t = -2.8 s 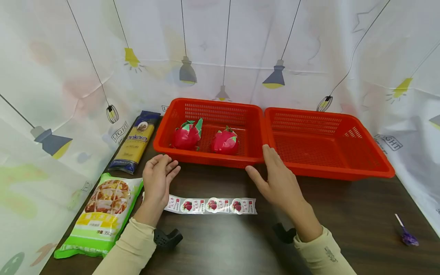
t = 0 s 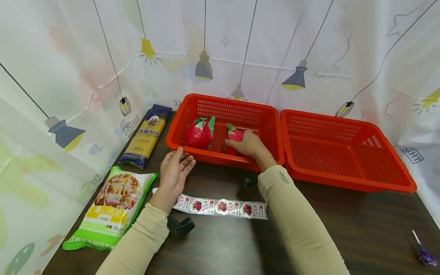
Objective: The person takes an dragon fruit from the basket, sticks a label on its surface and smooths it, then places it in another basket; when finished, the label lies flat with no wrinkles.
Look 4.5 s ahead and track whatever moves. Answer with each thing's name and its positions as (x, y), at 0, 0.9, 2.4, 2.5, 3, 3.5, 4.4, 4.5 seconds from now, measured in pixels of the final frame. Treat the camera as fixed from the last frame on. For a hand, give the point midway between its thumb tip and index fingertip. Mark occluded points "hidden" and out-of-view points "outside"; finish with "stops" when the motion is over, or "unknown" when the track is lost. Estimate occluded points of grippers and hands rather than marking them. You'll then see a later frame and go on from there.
pink dragon fruit: (236, 140) (261, 131) (312, 232) (311, 229) (312, 222) (311, 222) (312, 218) (312, 217)
strip of fruit labels: (210, 206) (210, 206) (210, 206) (210, 206) (210, 206) (210, 206) (200, 206) (200, 206)
left hand: (190, 148) (190, 147) (191, 148) (191, 148) (191, 148) (191, 148) (246, 212) (246, 211)
right hand: (244, 138) (269, 127) (316, 220) (315, 219) (315, 212) stops

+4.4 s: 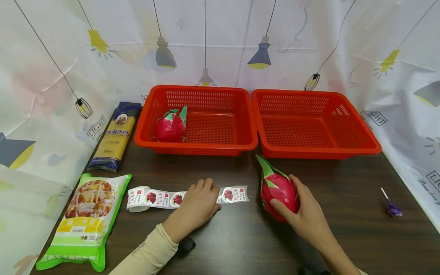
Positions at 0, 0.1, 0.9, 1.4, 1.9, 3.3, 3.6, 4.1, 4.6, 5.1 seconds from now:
strip of fruit labels: (180, 199) (180, 199) (173, 198) (166, 199) (166, 195) (189, 208) (189, 207) (187, 207) (194, 204) (173, 197)
white dragon fruit sticker: (234, 194) (234, 194) (234, 194) (234, 194) (236, 193) (231, 206) (230, 205) (238, 201) (261, 202) (273, 205)
left hand: (225, 198) (225, 197) (218, 192) (220, 193) (224, 191) (220, 198) (219, 196) (212, 197) (209, 193) (243, 193)
right hand: (286, 186) (286, 186) (283, 181) (253, 179) (241, 185) (238, 201) (238, 200) (247, 196) (268, 192) (285, 196)

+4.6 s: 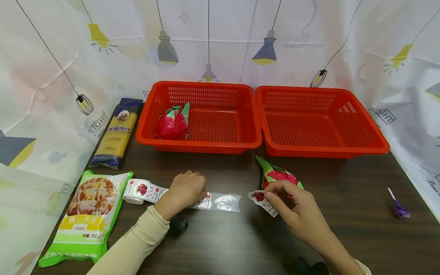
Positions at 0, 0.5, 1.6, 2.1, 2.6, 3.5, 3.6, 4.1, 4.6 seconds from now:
strip of fruit labels: (196, 203) (175, 196) (185, 197) stops
white dragon fruit sticker: (264, 202) (277, 205) (279, 200) (278, 192) (277, 186) stops
left hand: (211, 192) (246, 193) (279, 189) (278, 182) (277, 177) (280, 176) (282, 176) (282, 174) (280, 173)
right hand: (272, 193) (289, 197) (295, 202) (294, 196) (293, 189) (294, 190) stops

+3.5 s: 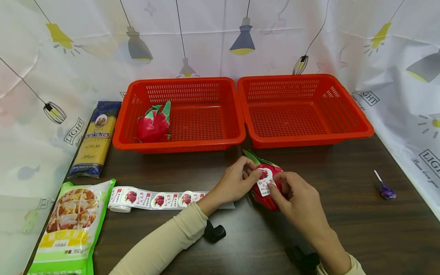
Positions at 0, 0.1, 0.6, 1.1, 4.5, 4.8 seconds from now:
pink dragon fruit: (268, 186) (269, 186) (269, 187) (268, 187) (313, 110) (323, 109)
white dragon fruit sticker: (265, 182) (264, 182) (265, 184) (264, 182) (303, 105) (315, 103)
left hand: (265, 170) (267, 170) (267, 168) (265, 167) (323, 109) (330, 108)

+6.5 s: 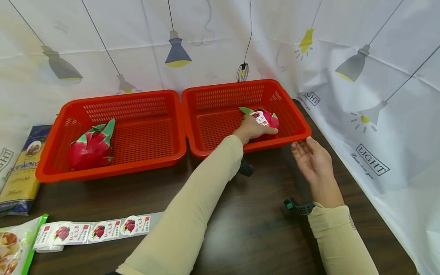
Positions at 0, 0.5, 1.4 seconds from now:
left hand: (268, 123) (259, 121) (56, 178)

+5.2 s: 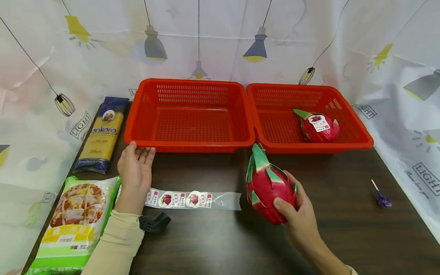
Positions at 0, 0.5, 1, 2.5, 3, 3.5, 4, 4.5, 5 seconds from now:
strip of fruit labels: (179, 199) (179, 199) (179, 199) (185, 199) (188, 204) (182, 213) (179, 221) (177, 215) (177, 212)
left hand: (146, 140) (146, 139) (145, 140) (193, 199) (200, 203) (201, 208) (194, 208) (190, 205) (190, 201)
right hand: (282, 182) (283, 186) (281, 182) (253, 192) (216, 197) (207, 204) (201, 215) (201, 211) (203, 210)

